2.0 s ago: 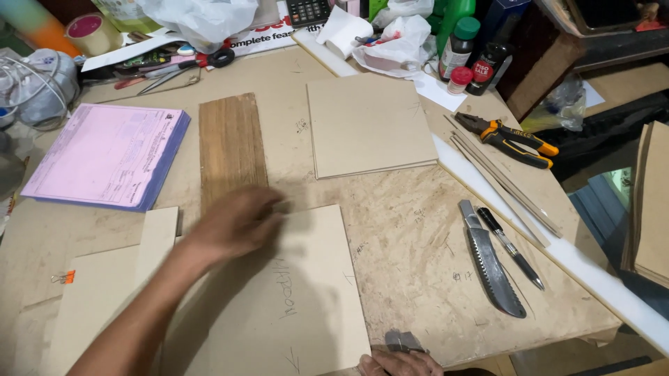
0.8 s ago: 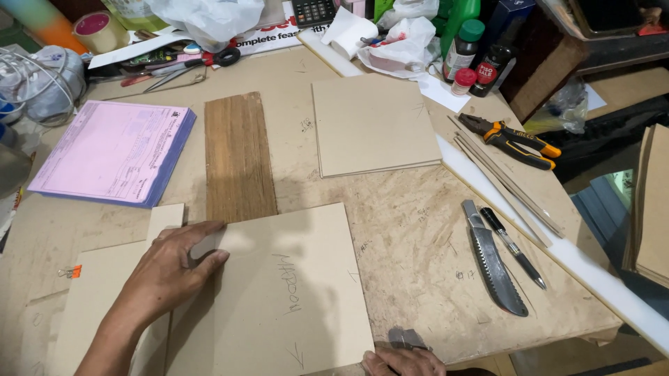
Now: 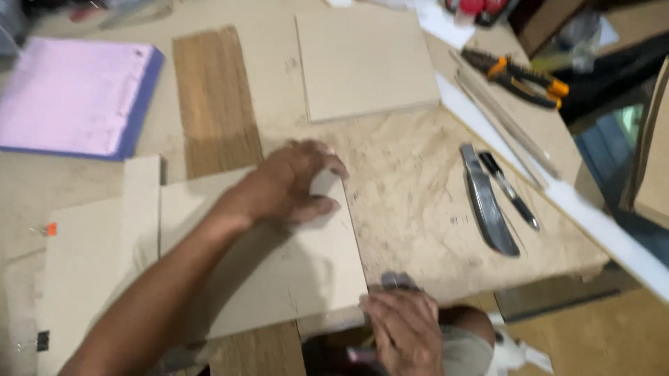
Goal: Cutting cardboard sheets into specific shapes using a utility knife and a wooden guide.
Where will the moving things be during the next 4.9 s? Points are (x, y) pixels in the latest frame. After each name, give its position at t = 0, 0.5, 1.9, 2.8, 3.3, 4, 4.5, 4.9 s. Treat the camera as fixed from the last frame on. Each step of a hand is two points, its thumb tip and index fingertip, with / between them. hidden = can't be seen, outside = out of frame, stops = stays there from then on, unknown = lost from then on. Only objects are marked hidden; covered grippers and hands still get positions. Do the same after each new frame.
square cardboard template marked MAROON: (291, 245) (287, 247) (267, 249) (318, 234) (303, 240) (309, 238) (318, 229) (325, 230)
left hand: (332, 206)/(342, 180) (321, 205)/(339, 176) (243, 220)/(259, 156) (180, 162)/(192, 145) (219, 277)/(232, 223) (253, 308)/(247, 235) (255, 302)/(264, 226) (253, 302)/(284, 228)
right hand: (369, 311)/(363, 301) (371, 314)/(380, 299) (345, 255)/(359, 237) (373, 242)/(383, 215) (380, 238)/(389, 211) (446, 277)/(448, 259) (437, 317)/(437, 312) (415, 296)/(426, 272)

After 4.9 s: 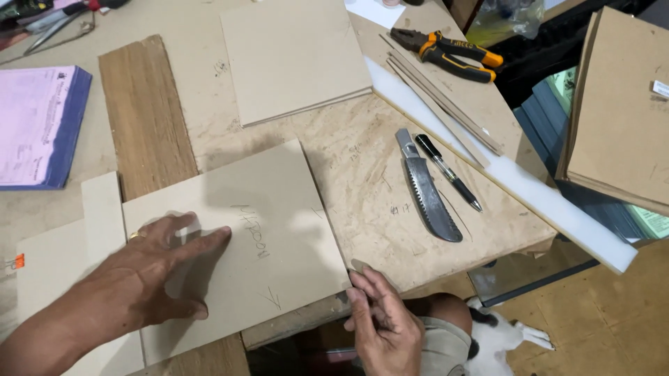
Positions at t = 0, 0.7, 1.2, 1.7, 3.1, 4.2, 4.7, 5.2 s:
square cardboard template marked MAROON: (261, 235) (259, 236) (256, 234) (254, 236) (241, 246) (243, 246) (243, 245) (232, 250)
left hand: (198, 317)/(224, 237) (202, 317)/(231, 237) (216, 324)/(224, 234) (219, 327)/(224, 233) (254, 215)/(254, 177) (260, 215)/(259, 181) (249, 204)/(257, 177) (237, 219)/(228, 188)
right hand: (352, 294)/(364, 267) (332, 249)/(338, 229) (344, 309)/(341, 287) (353, 292)/(343, 280) (320, 300)/(311, 294) (329, 310)/(318, 294) (311, 322)/(305, 314) (243, 342)/(218, 329)

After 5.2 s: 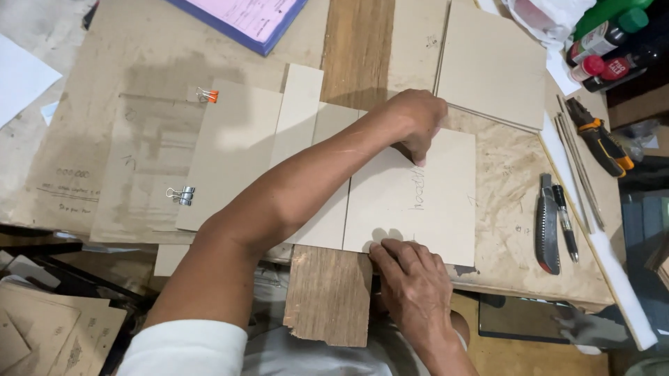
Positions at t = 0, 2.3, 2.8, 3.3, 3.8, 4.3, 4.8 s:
square cardboard template marked MAROON: (412, 191) (448, 197) (454, 188) (430, 193) (411, 186) (408, 187) (415, 192)
left hand: (417, 169)/(424, 141) (446, 190)/(465, 149) (450, 171)/(494, 161) (430, 176)/(453, 126) (416, 188)/(427, 139) (415, 190)/(425, 142) (386, 208)/(397, 166)

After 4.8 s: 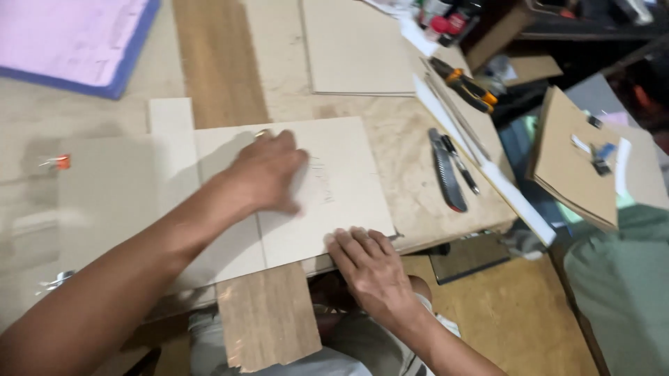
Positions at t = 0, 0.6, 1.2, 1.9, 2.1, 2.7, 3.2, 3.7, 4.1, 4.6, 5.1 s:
square cardboard template marked MAROON: (319, 191) (329, 185) (313, 187) (305, 190) (306, 191) (306, 189) (306, 189) (310, 191) (307, 197) (311, 190) (315, 188)
narrow cardboard guide strip: (178, 178) (178, 178) (178, 178) (220, 194) (234, 194) (241, 192) (240, 193) (239, 196) (243, 198) (236, 198) (231, 199)
left hand: (299, 216)/(296, 172) (288, 242)/(302, 165) (276, 248)/(297, 127) (186, 284)/(192, 176) (203, 280)/(205, 176) (211, 273)/(215, 176) (238, 266)/(242, 185) (244, 263)/(235, 170) (244, 266)/(236, 161) (246, 268)/(230, 166) (247, 267)/(230, 168)
right hand: (348, 259)/(329, 239) (430, 174)/(431, 165) (274, 227)/(287, 185) (267, 233)/(258, 172) (265, 234)/(256, 172) (268, 232)/(252, 169) (269, 236)/(256, 174) (271, 234)/(251, 168) (269, 236)/(254, 165) (360, 199)/(371, 182) (373, 189)/(395, 165)

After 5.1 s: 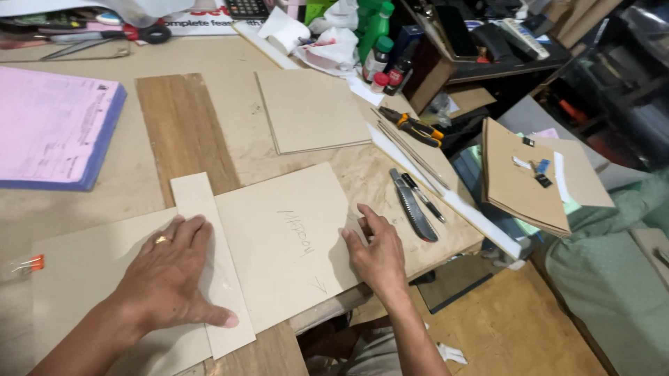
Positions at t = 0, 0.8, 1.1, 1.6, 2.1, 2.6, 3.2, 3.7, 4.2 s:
square cardboard template marked MAROON: (291, 238) (293, 241) (299, 239) (297, 239) (303, 233) (305, 237) (301, 238) (310, 234) (291, 242)
narrow cardboard guide strip: (211, 261) (209, 266) (198, 263) (194, 267) (192, 264) (207, 265) (209, 261) (212, 260) (198, 264)
left hand: (233, 329)/(207, 232) (233, 330)/(223, 225) (225, 331)/(223, 223) (225, 332)/(219, 229) (224, 330)/(219, 228) (251, 221)/(240, 222) (245, 223)/(258, 210) (251, 294)/(263, 207) (227, 301)/(240, 227)
right hand: (344, 230)/(362, 204) (349, 237)/(356, 214) (372, 277)/(369, 263) (378, 279)/(377, 268) (379, 278)/(388, 262) (341, 302)/(335, 295) (332, 306)/(314, 297) (329, 308)/(332, 289) (395, 270)/(389, 250)

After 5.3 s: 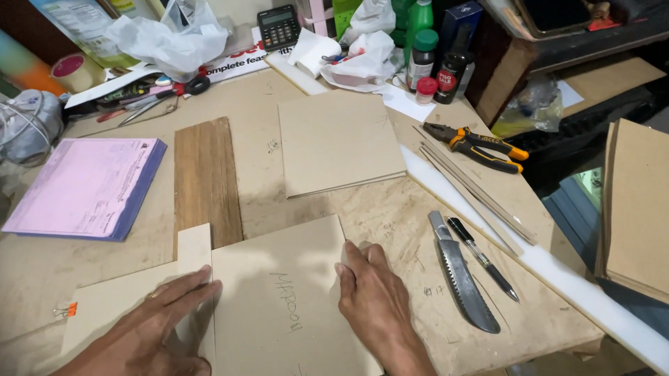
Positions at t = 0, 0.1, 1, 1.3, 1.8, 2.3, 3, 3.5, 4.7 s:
square cardboard template marked MAROON: (287, 308) (288, 308) (289, 307) (291, 305) (290, 308) (288, 314) (289, 310) (291, 310) (275, 317)
narrow cardboard guide strip: (194, 311) (194, 311) (195, 320) (196, 322) (194, 319) (195, 317) (196, 314) (197, 324) (186, 330)
left hand: (207, 373)/(215, 287) (208, 372)/(215, 285) outside/(213, 293) outside/(218, 295) (201, 375)/(216, 297) outside/(216, 295) (207, 375)/(212, 296) outside/(217, 298) outside/(211, 298)
right hand: (342, 266)/(349, 244) (342, 266)/(348, 245) (344, 261)/(346, 250) (343, 262)/(347, 249) (374, 370)/(380, 349) (376, 361)/(370, 356) (337, 264)/(348, 239) (344, 259)/(346, 244) (334, 276)/(339, 257)

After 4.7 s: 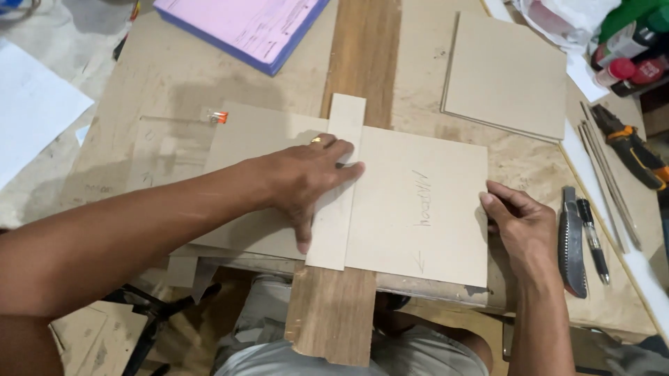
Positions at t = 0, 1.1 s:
left hand: (302, 257)/(361, 166) (325, 247)/(356, 172)

